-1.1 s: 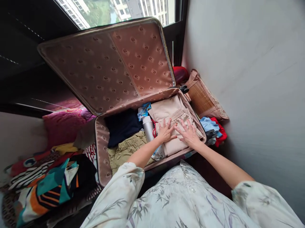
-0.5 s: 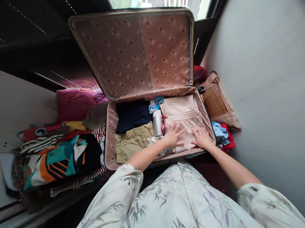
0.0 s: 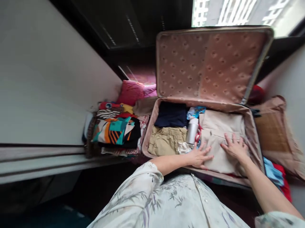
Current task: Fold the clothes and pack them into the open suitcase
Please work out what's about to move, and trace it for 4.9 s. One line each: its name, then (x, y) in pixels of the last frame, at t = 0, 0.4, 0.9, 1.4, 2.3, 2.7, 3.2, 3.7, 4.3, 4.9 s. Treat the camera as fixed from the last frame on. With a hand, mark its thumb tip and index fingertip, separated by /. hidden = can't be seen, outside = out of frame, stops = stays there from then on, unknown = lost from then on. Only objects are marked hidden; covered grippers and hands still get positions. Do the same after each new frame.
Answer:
folded beige garment: (144, 106) (144, 106) (144, 106) (144, 104) (148, 139) (147, 148) (159, 149) (197, 133) (222, 128) (222, 124)
left hand: (206, 167)/(212, 156) (143, 113)/(144, 111) (141, 105)/(136, 105) (142, 104)/(143, 105) (134, 136)/(141, 132) (133, 148)/(139, 145) (149, 146)/(154, 143) (189, 125)/(191, 125) (219, 122)/(223, 116) (216, 130)/(216, 120)
right hand: (222, 142)/(225, 135) (178, 140)/(179, 131) (176, 140)/(180, 133) (176, 141)/(181, 133) (172, 141)/(164, 136) (163, 160)/(161, 150) (183, 156)/(182, 151) (218, 147)/(219, 143) (226, 140)/(227, 138) (230, 135)/(236, 127)

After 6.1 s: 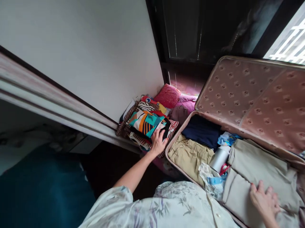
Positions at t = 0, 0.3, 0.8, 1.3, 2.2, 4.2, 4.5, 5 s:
teal and orange patterned garment: (147, 123) (147, 123) (147, 123) (147, 123) (143, 122) (191, 159) (192, 155) (194, 159)
left hand: (166, 138)/(165, 130) (154, 135)/(153, 126) (150, 135)/(153, 126) (147, 132)/(152, 125) (146, 131)/(149, 128) (175, 154)/(180, 141) (181, 163)/(187, 149) (186, 159)/(186, 151)
right hand: (252, 184)/(259, 176) (234, 182)/(242, 180) (203, 169)/(208, 166) (191, 158)/(194, 154) (148, 123)/(151, 123) (209, 173)/(217, 165) (210, 175)/(212, 170) outside

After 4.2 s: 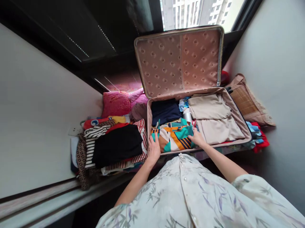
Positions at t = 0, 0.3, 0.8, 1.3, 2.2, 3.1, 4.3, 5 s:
light blue garment: (254, 130) (254, 130) (254, 130) (248, 125) (240, 98) hidden (183, 104) (184, 105)
left hand: (159, 145)/(155, 132) (168, 147)/(166, 133) (169, 141)/(166, 135) (179, 135)/(178, 133) (193, 125)/(192, 125) (172, 135)/(172, 136) (183, 108)/(182, 102) (186, 112)/(185, 105)
right hand: (188, 135)/(189, 126) (189, 136)/(188, 131) (253, 126)/(254, 124) (247, 129)/(248, 128) (246, 96)/(244, 92) unknown

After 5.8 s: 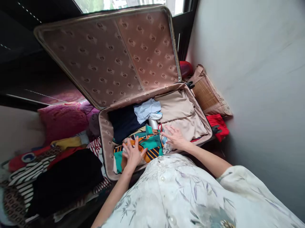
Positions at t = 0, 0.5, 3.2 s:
small red garment: (218, 126) (218, 126) (140, 136)
left hand: (145, 147)/(137, 137) (160, 152)/(155, 135) unknown
right hand: (167, 142)/(161, 133) (181, 138)/(178, 128) (132, 158)/(130, 139)

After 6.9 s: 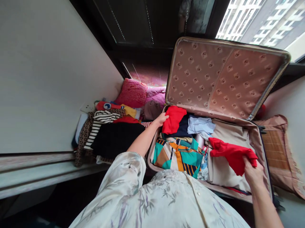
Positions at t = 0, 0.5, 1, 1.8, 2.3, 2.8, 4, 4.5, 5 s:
long red garment: (234, 154) (232, 155) (229, 153) (202, 153) (189, 153) (178, 154) (228, 160) (233, 175) (230, 173)
left hand: (171, 116)/(171, 114) (181, 126)/(178, 116) (182, 127)/(179, 118) (189, 156)/(189, 154) (172, 142)/(181, 140) unknown
right hand: (241, 156)/(243, 158) (238, 156)/(239, 159) (242, 154)/(241, 157) (234, 150)/(231, 146) (214, 161)/(212, 151) (178, 191)/(175, 165) (254, 168)/(253, 163) (257, 180)/(250, 173) (226, 178)/(237, 165)

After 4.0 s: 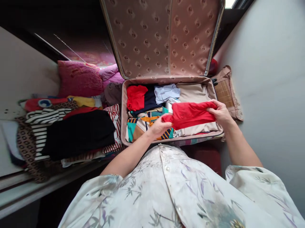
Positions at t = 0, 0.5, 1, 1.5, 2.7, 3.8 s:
long red garment: (192, 114) (201, 126) (199, 126) hidden (202, 122) (202, 122)
left hand: (173, 125)/(174, 116) (171, 130)/(172, 128) (171, 133)/(171, 131) (162, 136)/(161, 133) (65, 142)/(60, 144) (45, 143)/(46, 145)
right hand: (204, 109)/(204, 106) (214, 121)/(210, 118) (195, 129)/(201, 117) unknown

